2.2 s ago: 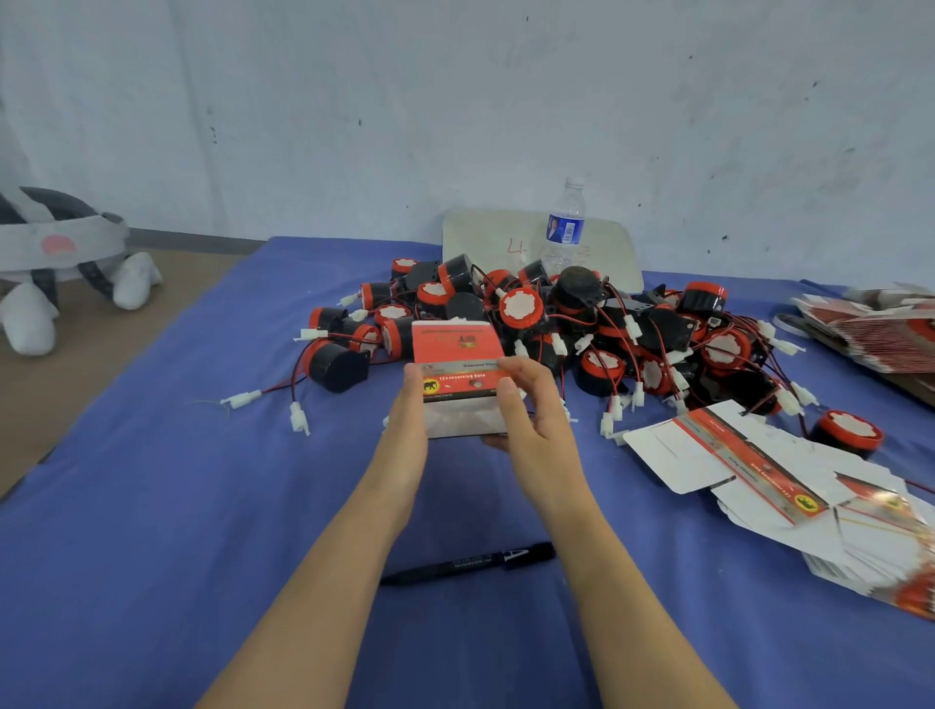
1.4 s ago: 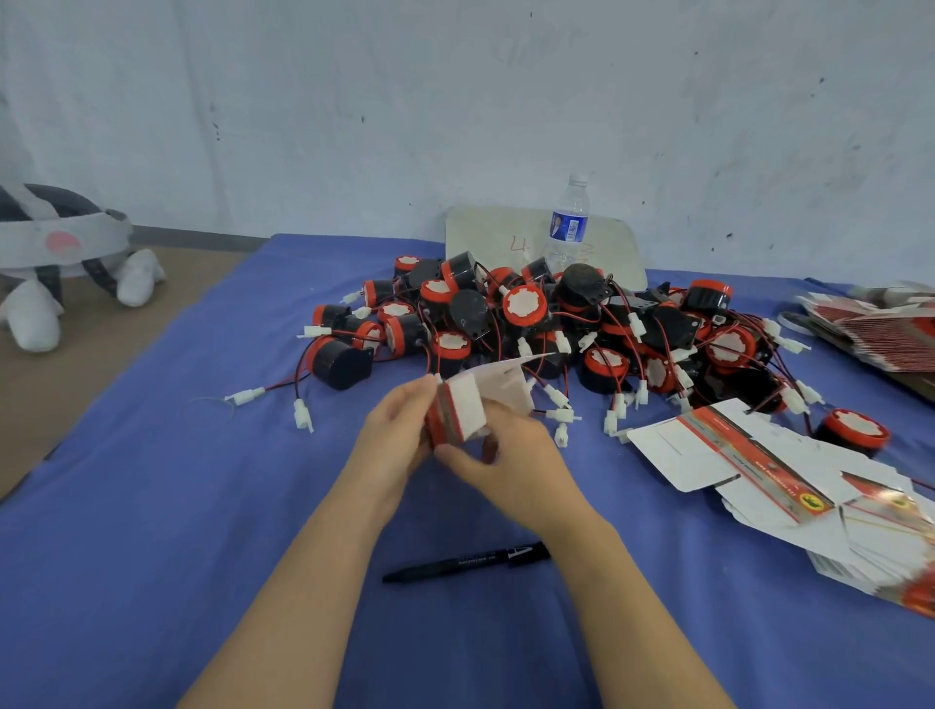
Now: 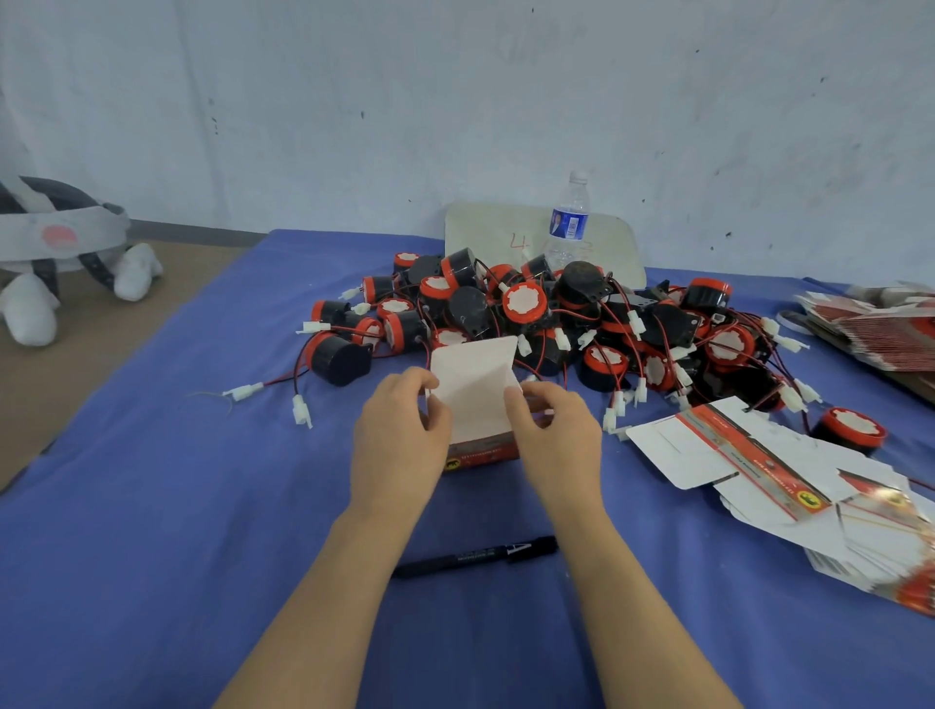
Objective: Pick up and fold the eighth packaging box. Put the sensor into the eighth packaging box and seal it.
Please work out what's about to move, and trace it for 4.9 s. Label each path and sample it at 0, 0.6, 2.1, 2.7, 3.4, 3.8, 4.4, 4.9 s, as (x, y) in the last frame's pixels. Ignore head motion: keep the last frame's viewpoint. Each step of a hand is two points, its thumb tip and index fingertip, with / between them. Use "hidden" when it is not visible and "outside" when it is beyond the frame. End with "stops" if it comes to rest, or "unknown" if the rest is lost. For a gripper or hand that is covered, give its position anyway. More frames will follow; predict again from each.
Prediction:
red and white packaging box: (478, 436) (478, 434) (463, 451) (474, 444) (473, 446) (469, 443) (469, 447) (462, 445)
black and red wired sensor: (466, 307) (466, 307) (466, 307) (467, 306) (561, 413) (568, 410) (676, 353) (567, 369)
left hand: (428, 391)/(435, 375) (417, 413)/(425, 417) (455, 421)/(439, 374) (453, 408)/(437, 368) (445, 402)/(428, 370) (435, 403)/(397, 345) (417, 399)/(416, 392) (406, 403)/(413, 381)
right hand: (516, 385)/(512, 383) (515, 406)/(514, 424) (487, 426)/(491, 422) (537, 388)/(530, 406) (621, 361)/(631, 325) (551, 432)/(588, 381) (697, 344)/(651, 318) (589, 343)/(537, 360)

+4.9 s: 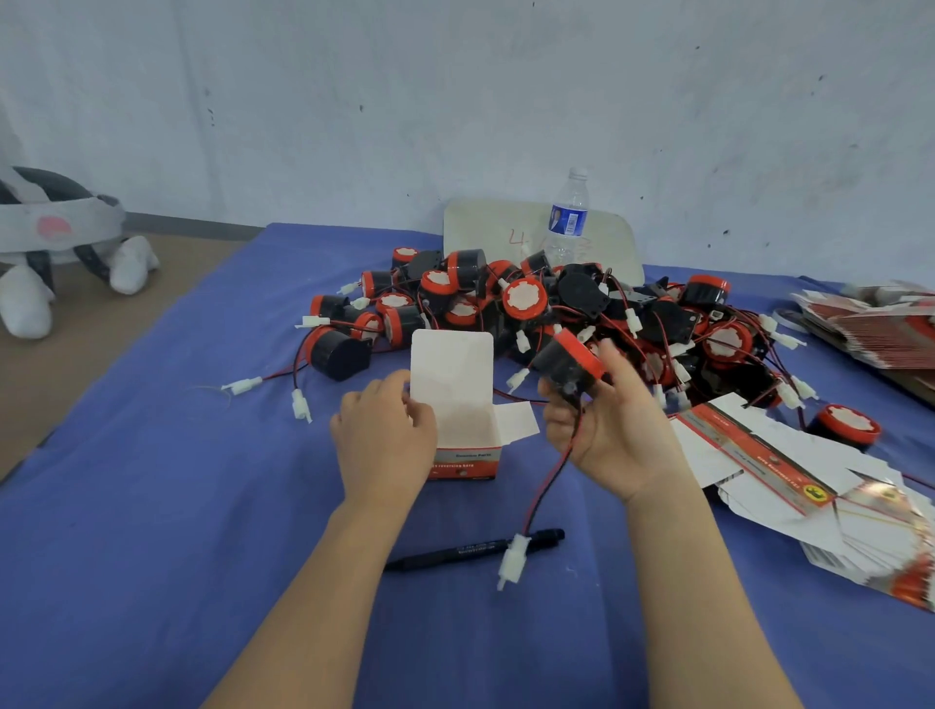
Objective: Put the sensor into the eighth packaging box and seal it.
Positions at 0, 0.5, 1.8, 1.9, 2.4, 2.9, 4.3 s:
red and white packaging box: (462, 440) (475, 455) (477, 455) (477, 457) (474, 455) (487, 452) (488, 452)
black and red wired sensor: (568, 364) (466, 401) (481, 416) (480, 422) (479, 428) stops
left hand: (406, 398)/(413, 376) (418, 395)/(430, 373) (433, 403)/(467, 383) (434, 403)/(468, 387) (460, 407)/(456, 384) (468, 415)/(417, 365) (468, 419)/(423, 363)
right hand: (590, 339)/(538, 355) (494, 413)/(480, 387) (460, 433)/(473, 378) (458, 436)/(471, 384) (457, 422)/(478, 418) (556, 390)/(548, 375) (525, 400)/(500, 377)

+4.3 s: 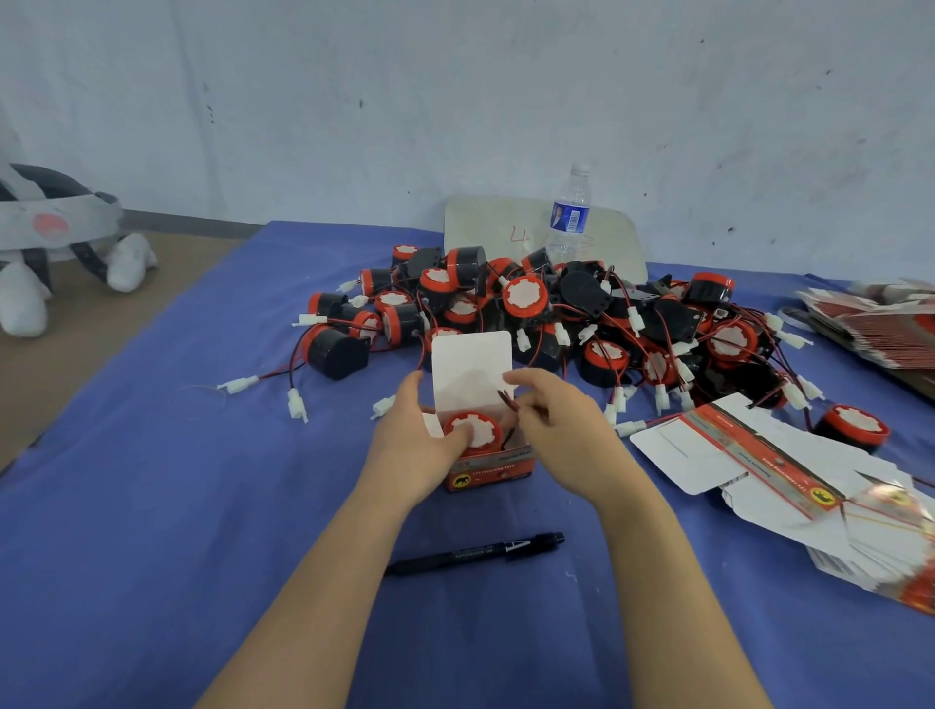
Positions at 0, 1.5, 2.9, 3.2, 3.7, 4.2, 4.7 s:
black and red wired sensor: (473, 433) (473, 434) (474, 432) (475, 433) (477, 436) (476, 430) (493, 435)
left hand: (466, 419)/(421, 363) (467, 418)/(422, 362) (469, 418)/(425, 363) (471, 418)/(427, 363) (475, 420)/(434, 361) (472, 415)/(423, 368) (494, 416)/(475, 405)
right hand: (524, 400)/(499, 377) (509, 400)/(507, 401) (515, 399)/(506, 404) (514, 401)/(508, 406) (532, 431)/(531, 439) (516, 429)/(560, 379) (520, 416)/(527, 398)

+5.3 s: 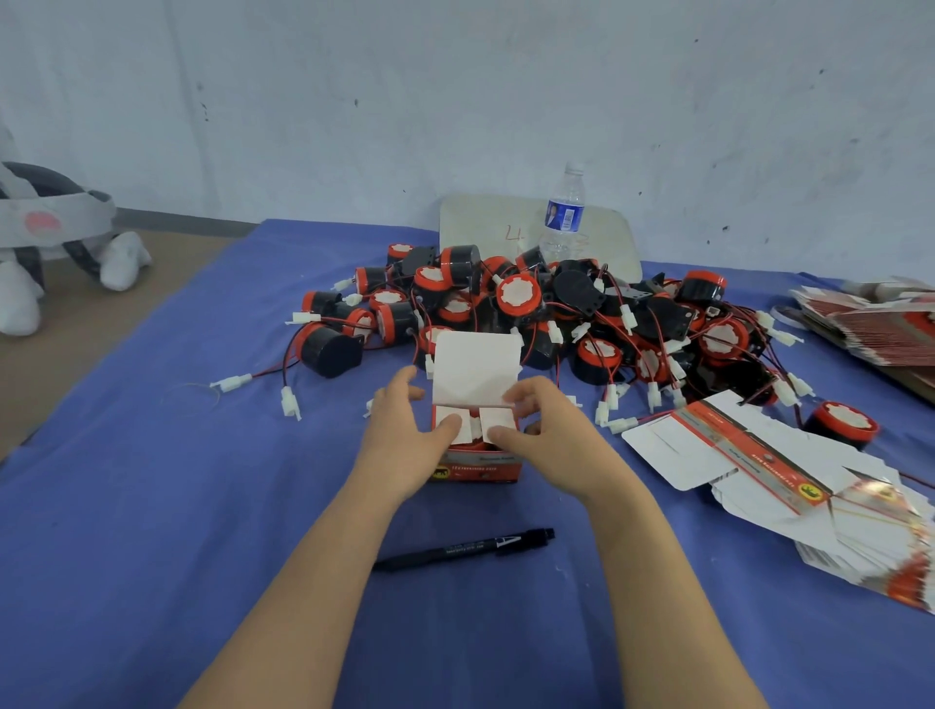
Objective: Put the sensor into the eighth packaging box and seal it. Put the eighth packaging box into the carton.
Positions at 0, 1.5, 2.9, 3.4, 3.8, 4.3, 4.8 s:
red and white packaging box: (751, 452) (751, 452) (751, 452) (751, 452) (751, 452) (754, 456) (735, 372)
left hand: (456, 410)/(422, 358) (466, 438)/(484, 401) (470, 423)/(472, 389) outside unknown
right hand: (486, 424)/(494, 389) (478, 441)/(466, 400) (490, 429)/(496, 432) unknown

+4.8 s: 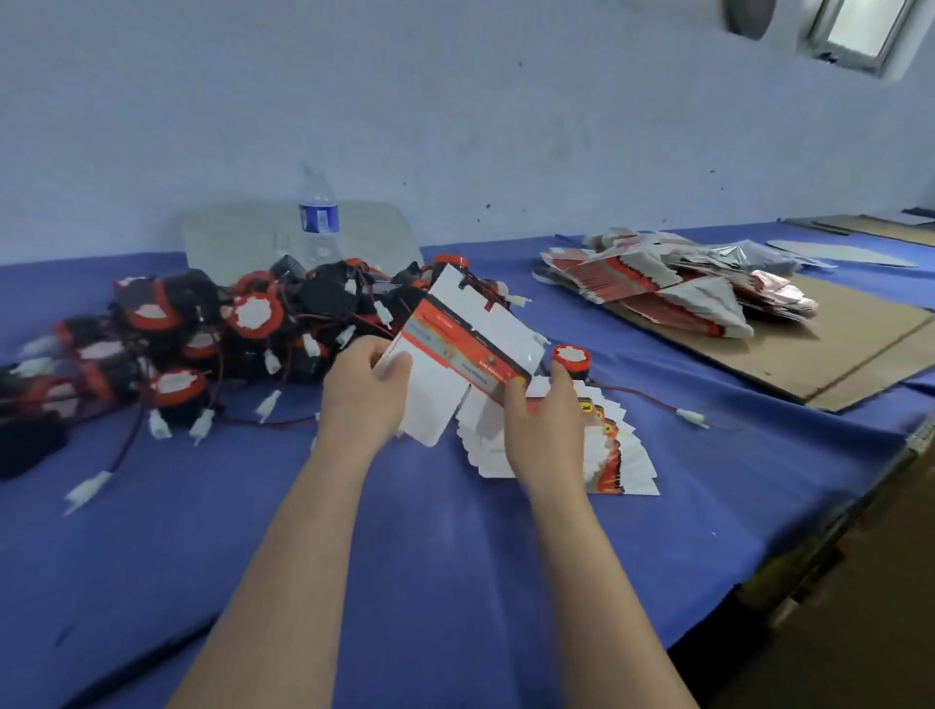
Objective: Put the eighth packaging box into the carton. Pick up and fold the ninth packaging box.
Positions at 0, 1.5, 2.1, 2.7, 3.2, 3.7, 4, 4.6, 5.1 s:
red and white packaging box: (462, 349) (189, 402) (189, 406) (175, 431) (178, 437) (203, 456) (183, 462) (193, 466) (212, 466)
left hand: (397, 352)/(408, 360) (181, 420)/(76, 398) (203, 423)/(152, 390) (177, 450)/(133, 378) (178, 456)/(107, 389) (172, 459)/(163, 429) (143, 434)/(173, 421) (173, 463)/(158, 428) (199, 478)/(184, 434)
right hand: (518, 377)/(542, 355) (241, 407)/(259, 361) (227, 408)/(226, 362) (203, 432)/(223, 358) (200, 444)/(224, 383) (201, 462)/(228, 446) (179, 440)/(180, 422) (232, 431)/(213, 399) (222, 446)/(226, 413)

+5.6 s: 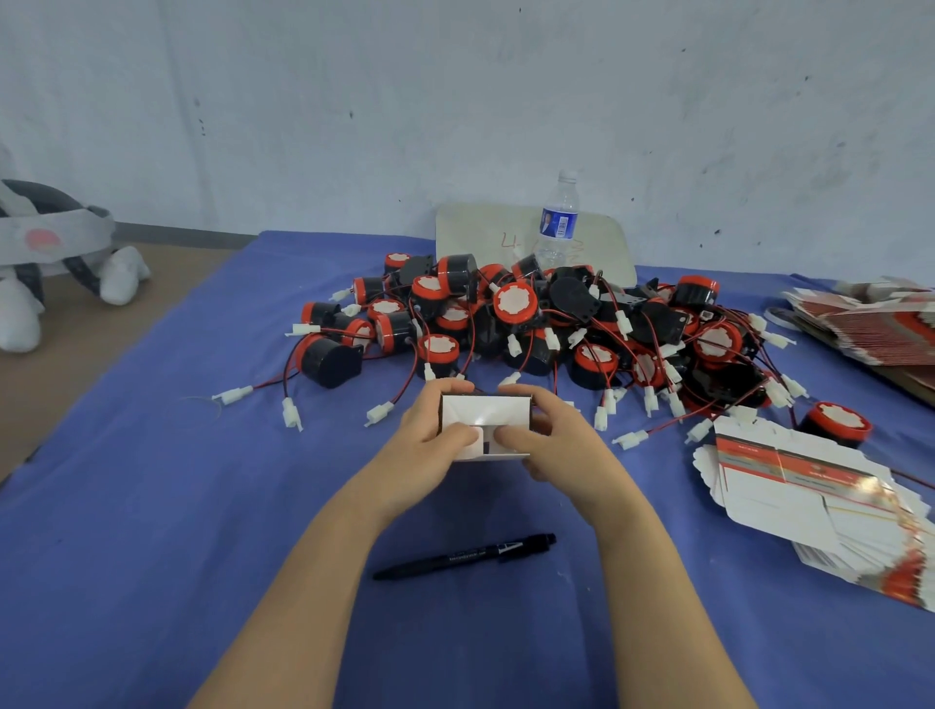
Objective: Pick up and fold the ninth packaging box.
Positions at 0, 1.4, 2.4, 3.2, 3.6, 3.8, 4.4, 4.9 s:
red and white packaging box: (485, 427) (463, 412) (445, 388) (471, 403) (470, 402) (471, 391) (477, 372) (444, 379)
left hand: (468, 424)/(480, 388) (439, 413)/(445, 368) (429, 399)/(433, 353) (455, 400)/(442, 358) (455, 401)/(442, 361) (458, 391)/(447, 350) (486, 376)/(412, 332) (390, 345)/(458, 354)
right hand: (496, 427)/(492, 387) (486, 416)/(490, 369) (485, 379)/(458, 373) (471, 403)/(504, 366) (476, 404)/(499, 362) (488, 386)/(489, 364) (503, 352)/(532, 331) (420, 407)/(412, 395)

